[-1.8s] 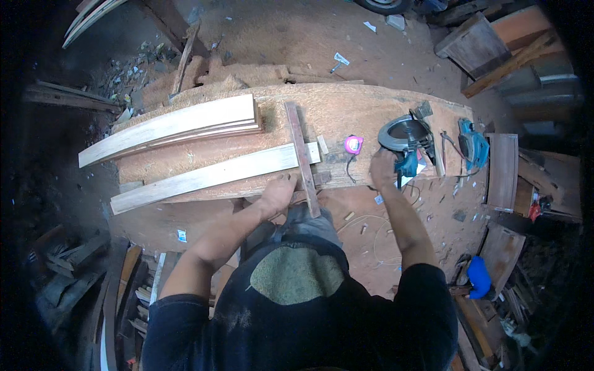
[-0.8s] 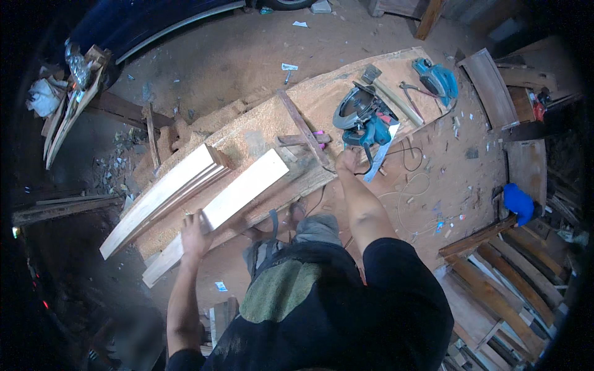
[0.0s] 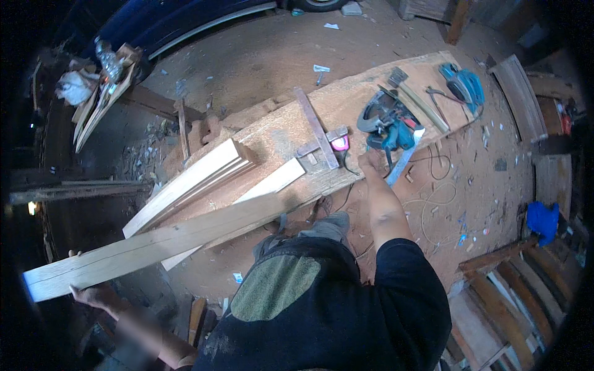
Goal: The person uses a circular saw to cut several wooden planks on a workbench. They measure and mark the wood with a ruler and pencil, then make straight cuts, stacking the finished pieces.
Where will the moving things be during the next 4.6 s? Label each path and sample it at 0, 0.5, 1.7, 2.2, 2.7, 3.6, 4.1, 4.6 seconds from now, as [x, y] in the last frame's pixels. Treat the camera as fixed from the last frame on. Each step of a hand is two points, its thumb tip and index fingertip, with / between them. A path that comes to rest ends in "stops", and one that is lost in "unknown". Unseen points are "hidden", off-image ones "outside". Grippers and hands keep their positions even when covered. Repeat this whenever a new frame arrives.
long pale wooden plank with a dark lengthwise line: [165, 243] [207, 241] [162, 200] [156, 207] [151, 210] [153, 215] [146, 216] [140, 222]
green carpenter's pencil: hidden hidden [244, 138] [234, 136] [216, 141] [212, 143] [192, 144] [158, 207]
left hand: [72, 283]/[72, 259] [139, 290]/[142, 273] [153, 210]/[161, 211] [130, 233]/[129, 240] [128, 238]/[129, 242] [130, 240]/[133, 243] [131, 238]/[134, 244] [128, 234]/[130, 242]
right hand: [359, 157]/[365, 154] [352, 162]/[361, 159] [289, 119]/[293, 124] [284, 124]/[287, 132] [264, 132]/[270, 133] [261, 136]/[266, 140] [228, 137]/[239, 126] [191, 195]/[181, 175]

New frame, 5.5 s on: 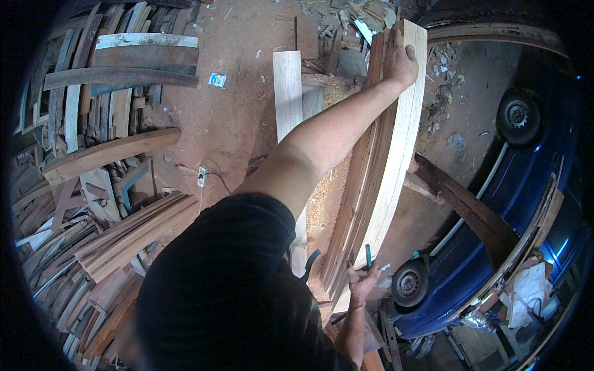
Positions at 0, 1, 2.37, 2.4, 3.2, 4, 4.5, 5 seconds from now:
long pale wooden plank with a dark lengthwise line: [398, 162] [393, 162] [393, 168] [394, 167] [371, 257] [350, 278] stops
green carpenter's pencil: [368, 257] [368, 255] [365, 256] [365, 256] [308, 306] [312, 289] [317, 289] [317, 290]
left hand: [410, 48]/[394, 27] [410, 36]/[397, 20] [405, 33]/[401, 24] [403, 31]/[400, 23] [342, 289]/[366, 285] stops
right hand: [349, 264]/[370, 261] [349, 265]/[371, 260] [347, 263]/[373, 258] [347, 263]/[373, 257] [316, 302]/[314, 292] [329, 296]/[331, 293] stops

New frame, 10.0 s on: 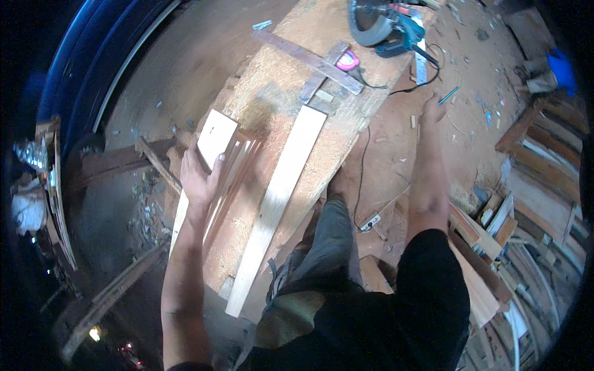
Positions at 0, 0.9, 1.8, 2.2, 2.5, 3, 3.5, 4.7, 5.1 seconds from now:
long pale wooden plank with a dark lengthwise line: [186, 197] [171, 229] [182, 219] [181, 205] [180, 204] [179, 202] [179, 200] [176, 209] [178, 217]
green carpenter's pencil: [447, 96] hidden [281, 168] [254, 151] [256, 150] [298, 156] [231, 103] [264, 132] [310, 145]
metal try square with red label: [420, 54] [440, 60] [235, 150] [221, 135] [220, 130] [220, 129] [219, 129] [218, 130] [283, 120]
left hand: [226, 152]/[202, 137] [375, 134]/[332, 67] [198, 158]/[189, 157] [239, 184]/[225, 145] [240, 181]/[233, 143] unknown
right hand: [446, 92]/[439, 97] [528, 24]/[541, 43] [256, 181]/[258, 178] [233, 162]/[236, 159] [238, 158]/[242, 158] [321, 139]/[298, 142] [225, 103]/[227, 101] [266, 134]/[268, 131] [301, 150]/[301, 150]

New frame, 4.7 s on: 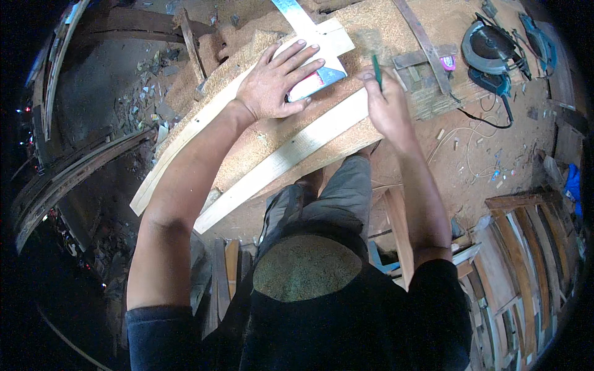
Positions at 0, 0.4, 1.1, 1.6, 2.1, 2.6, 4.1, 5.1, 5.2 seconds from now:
long pale wooden plank with a dark lengthwise line: [221, 102] [215, 112] [229, 100] [225, 101] [225, 102] [229, 101] [193, 132] [197, 129] [198, 128]
cross-shaped wooden saw guide: [428, 48] [428, 48] [428, 48] [435, 31] [302, 58] [296, 65] [299, 48] [306, 57] [306, 57]
green carpenter's pencil: [378, 73] [400, 109] [314, 128] stops
metal try square with red label: [314, 41] [390, 74] [295, 129] stops
teal circular saw: [492, 56] [492, 56] [492, 56] [492, 56] [492, 56] [491, 54] [324, 92] [319, 91] [323, 88]
left hand: [303, 99]/[322, 60] [280, 103]/[258, 59] [274, 99]/[253, 61] [279, 94]/[259, 60] [295, 103]/[276, 59] [291, 112]/[279, 66] [302, 104]/[298, 58] stops
right hand: [362, 73]/[358, 71] [376, 106]/[372, 105] [327, 123]/[334, 116] [438, 59]/[450, 48] [316, 116]/[334, 86] [468, 90]/[470, 85] [382, 136]/[382, 111] [381, 134]/[383, 118] [383, 132]/[385, 117]

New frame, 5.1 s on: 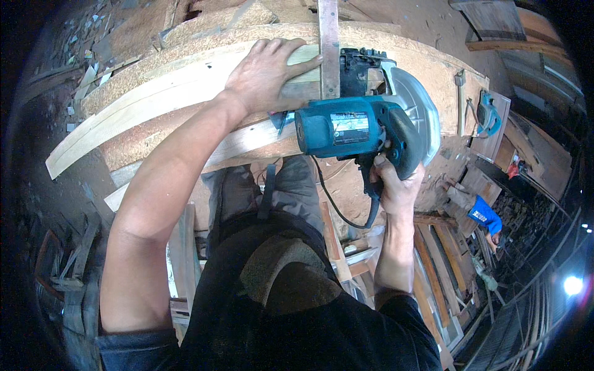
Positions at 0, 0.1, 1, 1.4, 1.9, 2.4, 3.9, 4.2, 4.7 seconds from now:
cross-shaped wooden saw guide: [329, 63] [329, 63] [331, 55] [330, 52] [329, 43] [329, 39] [329, 65] [329, 63] [329, 50]
teal circular saw: [374, 119] [375, 117] [376, 100] [374, 93] [370, 79] [372, 62] [377, 119] [377, 105] [375, 75]
left hand: [295, 97]/[320, 58] [294, 97]/[320, 59] [294, 95]/[319, 60] [293, 96]/[321, 60] [296, 100]/[322, 61] [300, 100]/[301, 59] [290, 99]/[319, 58] [289, 100]/[319, 58] [295, 97]/[311, 62]
right hand: [377, 159]/[383, 148] [377, 158]/[383, 147] [380, 143]/[385, 131] [383, 135]/[387, 122] [387, 122]/[390, 110] [389, 98]/[389, 83] [378, 156]/[382, 140] [379, 145]/[381, 127] [384, 116]/[386, 99]

